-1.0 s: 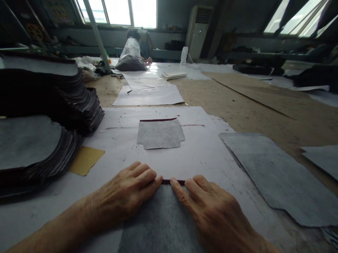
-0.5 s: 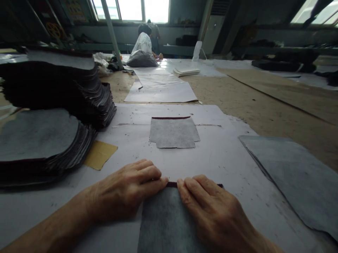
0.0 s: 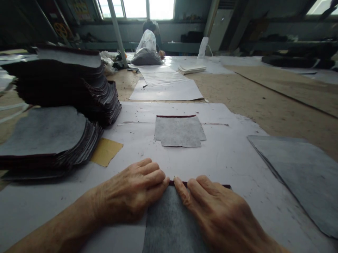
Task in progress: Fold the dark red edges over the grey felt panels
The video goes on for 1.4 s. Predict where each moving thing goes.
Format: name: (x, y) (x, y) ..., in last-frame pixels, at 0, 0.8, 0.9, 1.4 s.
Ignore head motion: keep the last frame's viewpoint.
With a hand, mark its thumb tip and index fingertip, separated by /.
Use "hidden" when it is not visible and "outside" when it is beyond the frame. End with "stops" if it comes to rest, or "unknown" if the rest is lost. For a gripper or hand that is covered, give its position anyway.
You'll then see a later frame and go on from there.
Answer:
grey felt panel with dark red edge: (174, 225) (179, 225) (179, 222) (179, 219)
left hand: (161, 191)/(172, 187) (173, 208)/(186, 195) (172, 207)/(184, 195) (171, 208)/(182, 196)
right hand: (196, 196)/(177, 180) (202, 190)/(186, 173) (201, 188)/(184, 169) (200, 191)/(177, 167)

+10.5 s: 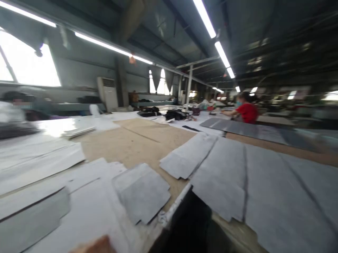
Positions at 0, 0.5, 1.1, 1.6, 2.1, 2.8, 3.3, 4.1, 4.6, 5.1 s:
grey felt panel with dark red edge: hidden outside outside (30, 223) (41, 220) outside outside outside outside outside

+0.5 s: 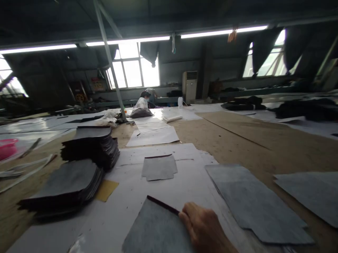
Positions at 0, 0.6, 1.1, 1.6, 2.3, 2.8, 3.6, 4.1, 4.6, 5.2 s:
grey felt panel with dark red edge: (157, 231) (163, 202) (160, 169) (162, 170) (159, 178) (160, 185) (159, 188) (159, 189) stops
right hand: (186, 211)/(186, 220) (182, 182)/(181, 187) (170, 153)/(170, 154) (169, 157)/(169, 154) (172, 158)/(175, 152) (177, 167)/(180, 161) (177, 172)/(182, 170) (180, 171)/(183, 172) (183, 170)/(183, 174) (181, 174)/(176, 168)

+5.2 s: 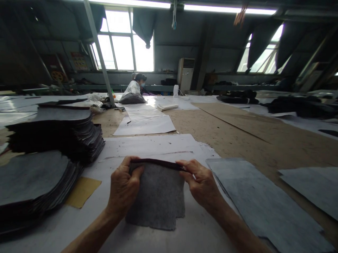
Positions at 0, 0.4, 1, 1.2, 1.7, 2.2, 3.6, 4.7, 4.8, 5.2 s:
grey felt panel with dark red edge: (156, 194) (162, 197) (159, 209) (158, 212) (152, 220) (157, 231) (149, 228) (164, 227) stops
grey felt panel with dark red edge: hidden hidden hidden hidden hidden (146, 196) (162, 177) hidden hidden (163, 175)
left hand: (142, 165)/(140, 161) (147, 168)/(144, 163) (144, 180)/(142, 185) (146, 178)/(145, 184) (151, 175)/(152, 184) (142, 168)/(143, 175) (157, 178)/(156, 186) stops
right hand: (183, 171)/(176, 164) (188, 167)/(186, 162) (181, 174)/(180, 175) (178, 174)/(177, 175) (170, 177)/(167, 183) (193, 235)/(206, 235) (168, 195)/(168, 190) (169, 179)/(172, 183) (169, 179)/(172, 182) (169, 179)/(170, 179)

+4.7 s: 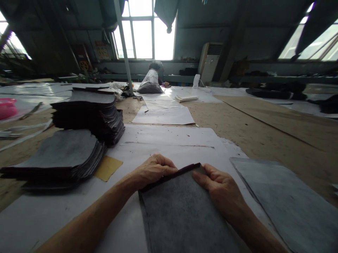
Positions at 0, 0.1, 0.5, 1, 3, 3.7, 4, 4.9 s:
grey felt panel with dark red edge: (184, 216) (184, 217) (185, 217) (181, 218) hidden (171, 151) (172, 149) (167, 149)
grey felt panel with dark red edge: hidden hidden (184, 166) (196, 172) hidden hidden hidden hidden
grey felt panel with dark red back: (283, 200) (283, 200) (283, 200) (283, 200) (283, 200) (283, 200) (283, 200) (305, 201)

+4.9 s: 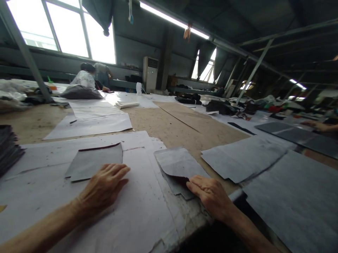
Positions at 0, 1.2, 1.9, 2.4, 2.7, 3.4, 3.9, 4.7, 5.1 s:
grey felt panel with dark red back: (181, 165) (264, 143) (99, 247) (93, 248) (111, 240) (114, 236) (115, 239) (103, 251) outside
left hand: (127, 180)/(132, 172) (167, 180)/(167, 170) (85, 218)/(88, 212) (118, 202)/(124, 195) (119, 199)/(126, 193) (120, 203)/(129, 193) (120, 206)/(126, 202) (91, 217)/(108, 204) (93, 217)/(107, 207)
right hand: (189, 182)/(193, 195) (292, 125)/(288, 129) outside (110, 232)/(108, 232) (139, 201)/(130, 194) (142, 204)/(129, 195) (141, 202)/(126, 191) (134, 203)/(123, 196) (136, 192)/(128, 193)

